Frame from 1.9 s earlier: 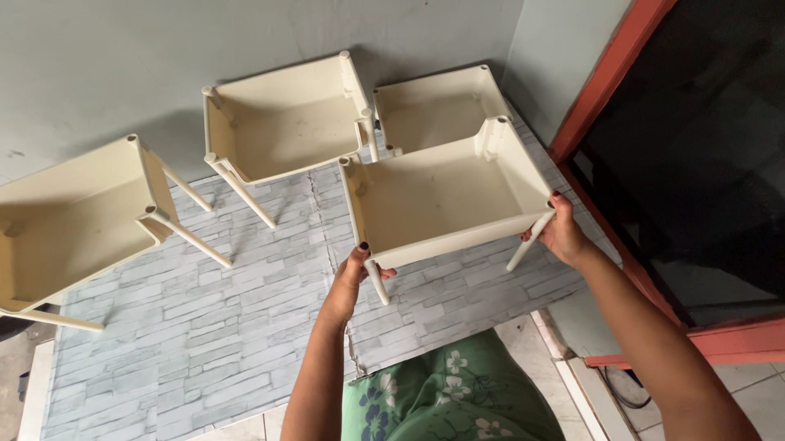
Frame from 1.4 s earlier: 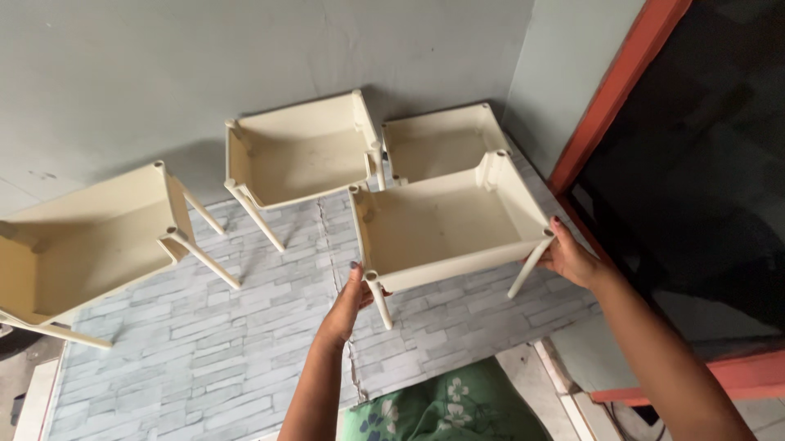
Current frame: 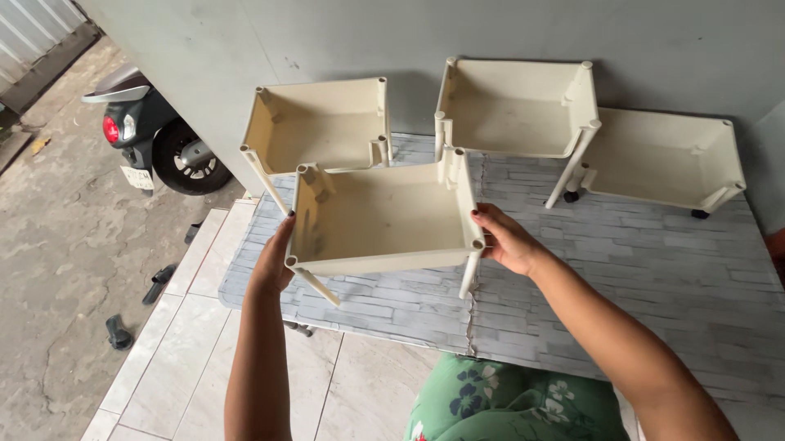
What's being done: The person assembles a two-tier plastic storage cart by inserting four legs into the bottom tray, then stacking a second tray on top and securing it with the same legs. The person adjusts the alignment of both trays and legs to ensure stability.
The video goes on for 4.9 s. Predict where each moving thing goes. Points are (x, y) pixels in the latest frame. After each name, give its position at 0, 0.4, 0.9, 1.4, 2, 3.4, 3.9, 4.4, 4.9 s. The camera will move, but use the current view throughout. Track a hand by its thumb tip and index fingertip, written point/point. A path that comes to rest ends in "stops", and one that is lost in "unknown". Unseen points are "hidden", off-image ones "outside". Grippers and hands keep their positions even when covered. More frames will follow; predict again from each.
cream plastic tray with caster wheels: (656, 159) (656, 159) (656, 159) (656, 159) (656, 159) (685, 242) (666, 258) (683, 240) (655, 247)
left hand: (289, 219)/(309, 218) (279, 219)/(293, 220) (322, 202)/(317, 173) (573, 279)/(565, 256) (559, 280)/(541, 251) (559, 280)/(540, 250) (554, 277)/(540, 251) (524, 267)/(520, 253) (519, 270)/(514, 255)
right hand: (476, 214)/(467, 213) (471, 211)/(457, 211) (537, 227)/(526, 220) (662, 258)/(649, 254) (649, 246)/(638, 247) (728, 277)/(708, 277) (724, 285)/(715, 288) (670, 297)/(672, 278) (605, 316)/(635, 313)

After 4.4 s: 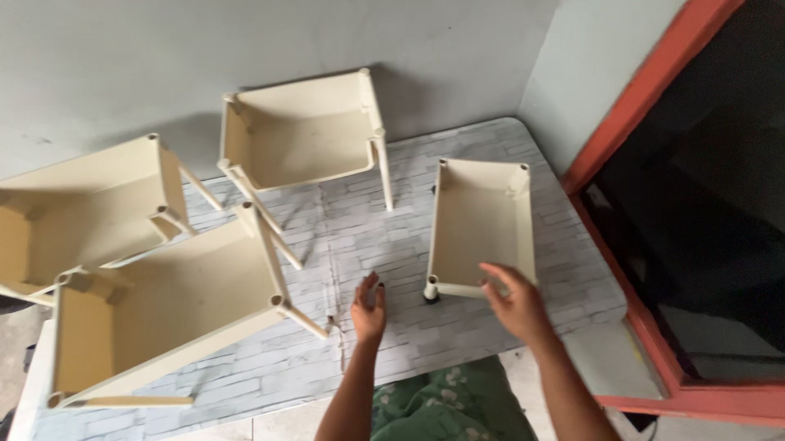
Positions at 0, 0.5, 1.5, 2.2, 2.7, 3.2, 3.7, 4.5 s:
cream plastic tray with long legs: (169, 306) (169, 306) (169, 306) (169, 306) (190, 293) (161, 293) (410, 154) (413, 175)
cream plastic tray with caster wheels: (482, 228) (464, 241) (428, 277) (405, 290) stops
left hand: (380, 286)/(374, 273) (373, 294)/(366, 279) (353, 314)/(350, 301) (223, 385)/(184, 403) (173, 396)/(142, 398) (138, 422)/(106, 421) (295, 276)/(276, 248) (316, 284)/(304, 259)
right hand: (487, 282)/(485, 263) (448, 316)/(470, 303) (507, 316)/(497, 310) (360, 310)/(351, 291) (313, 324)/(306, 312) (326, 335)/(313, 318) (524, 272)/(531, 236) (516, 272)/(520, 241)

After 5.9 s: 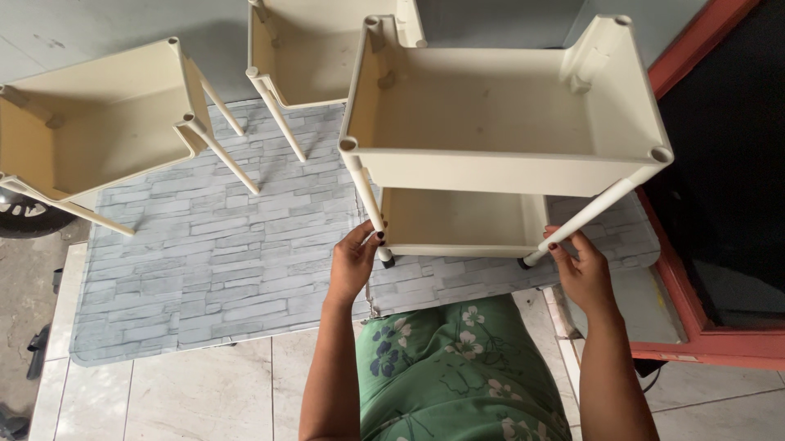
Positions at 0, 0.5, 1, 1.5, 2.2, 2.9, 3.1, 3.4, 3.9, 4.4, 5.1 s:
cream plastic tray with long legs: (500, 113) (500, 113) (494, 116) (485, 119) (490, 121) (493, 122) (492, 124) (484, 128) (483, 139) (485, 122) (514, 103)
cream plastic tray with caster wheels: (461, 220) (461, 220) (461, 220) (461, 220) (461, 220) (461, 220) (461, 220) (461, 220) (461, 220) (460, 221) (491, 220)
left hand: (381, 236)/(380, 219) (379, 240)/(381, 230) (379, 242)/(379, 232) (381, 248)/(380, 231) (382, 247)/(380, 233) (387, 245)/(379, 224) (393, 228)/(384, 216) (386, 211)/(388, 225) (391, 227)/(377, 241) (377, 227)/(376, 215) (408, 247)/(418, 240)
right hand: (551, 244)/(548, 228) (553, 243)/(550, 231) (554, 246)/(550, 232) (547, 246)/(546, 233) (552, 248)/(548, 238) (555, 247)/(560, 225) (561, 233)/(558, 239) (553, 217)/(557, 239) (546, 234)/(552, 251) (536, 244)/(544, 235) (564, 216)/(583, 192)

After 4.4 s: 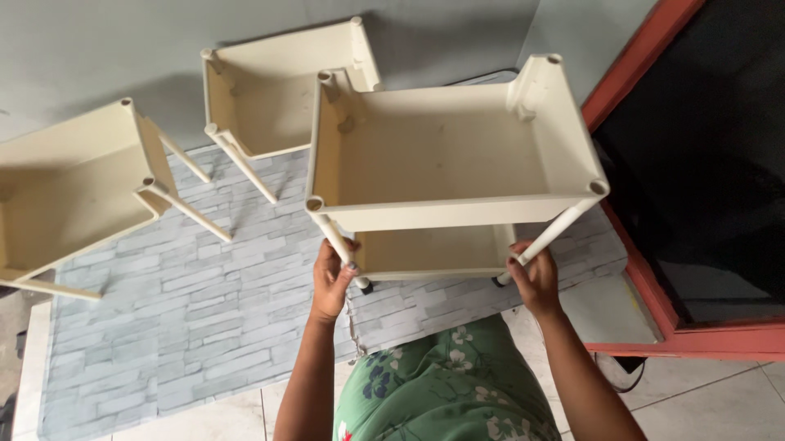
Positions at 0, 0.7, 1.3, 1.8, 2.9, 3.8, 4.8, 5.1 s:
cream plastic tray with long legs: (448, 147) (473, 125) (478, 122) (527, 123) (517, 111) (535, 137) (320, 174) (290, 164)
cream plastic tray with caster wheels: (433, 251) (463, 243) (450, 245) (482, 246) (497, 220) (483, 230) (328, 285) (306, 273)
left hand: (353, 261)/(350, 247) (386, 276)/(396, 266) (367, 226)/(364, 202) (417, 245)/(420, 227) (459, 226)/(464, 221) (403, 196)/(408, 174) (246, 318)/(243, 304) (240, 309)/(228, 296)
right hand: (511, 260)/(517, 249) (535, 227)/(549, 203) (479, 289)/(476, 262) (521, 289)/(528, 252) (580, 217)/(595, 195) (535, 277)/(538, 263) (412, 265)/(403, 250) (393, 244)/(382, 227)

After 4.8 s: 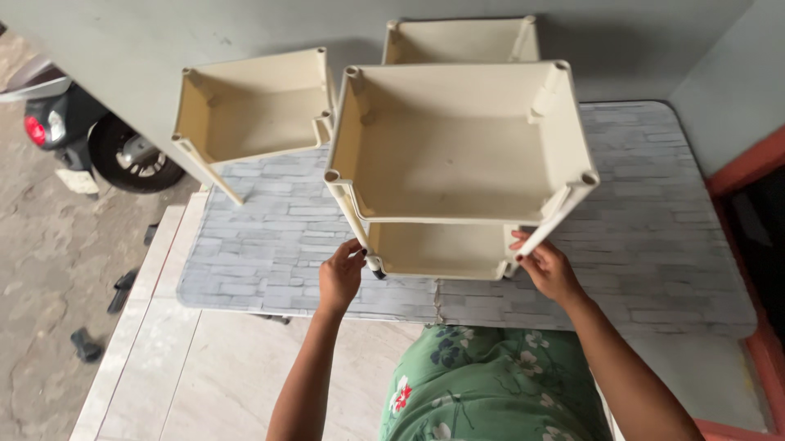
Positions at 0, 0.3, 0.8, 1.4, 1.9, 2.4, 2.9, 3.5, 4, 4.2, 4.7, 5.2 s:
cream plastic tray with long legs: (459, 147) (436, 131) (424, 135) (425, 141) (417, 133) (412, 127) (419, 130) (463, 142) (579, 172) (610, 182) (656, 196) (675, 199)
cream plastic tray with caster wheels: (442, 247) (428, 232) (423, 235) (425, 241) (420, 230) (423, 229) (423, 234) (455, 244) (542, 272) (566, 278) (595, 282) (613, 285)
left hand: (360, 254)/(361, 242) (359, 245)/(352, 231) (362, 227)/(361, 226) (350, 226)/(355, 233) (357, 239)/(343, 227) (345, 250)/(344, 239) (350, 252)/(346, 242) (381, 251)/(377, 244) (467, 250)/(467, 239) (491, 248)/(492, 238) (524, 240)/(526, 231) (553, 231)/(555, 219)
right hand: (519, 258)/(514, 241) (507, 232)/(500, 213) (490, 214)/(496, 218) (498, 201)/(496, 207) (488, 225)/(493, 213) (501, 228)/(494, 208) (507, 223)/(494, 219) (535, 248)/(532, 239) (637, 295)/(635, 285) (668, 311)/(664, 299) (694, 329)/(699, 316) (709, 337)/(724, 322)

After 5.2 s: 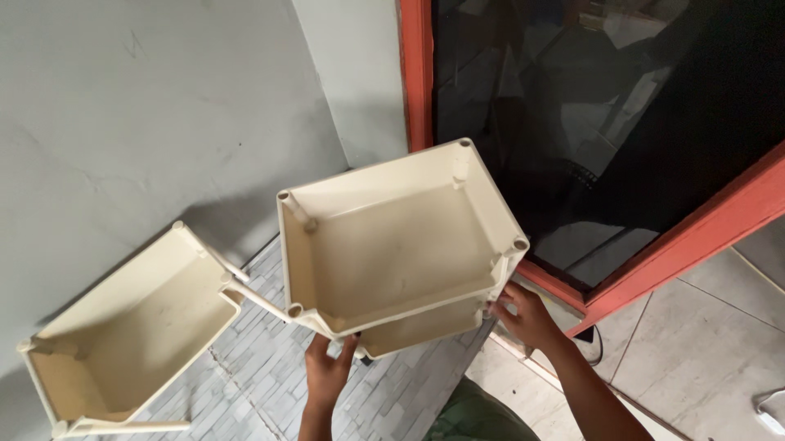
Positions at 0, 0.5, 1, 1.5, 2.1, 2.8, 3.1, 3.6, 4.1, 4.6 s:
cream plastic tray with long legs: (395, 245) (399, 244) (376, 254) (355, 266) (332, 281) (215, 403) outside outside outside outside
cream plastic tray with caster wheels: (421, 330) (413, 337) (409, 351) (393, 366) (377, 371) outside outside outside outside outside
left hand: (351, 336)/(344, 325) (344, 320)/(347, 327) (336, 350)/(341, 364) (320, 377)/(328, 389) (304, 391)/(312, 398) outside outside outside outside outside
right hand: (492, 304)/(489, 287) (471, 307)/(472, 311) (463, 298)/(471, 309) (441, 300)/(453, 313) (420, 302)/(427, 313) (338, 371)/(335, 371) (293, 394)/(293, 396) (285, 411)/(263, 399) (285, 387)/(289, 389) (278, 386)/(283, 392)

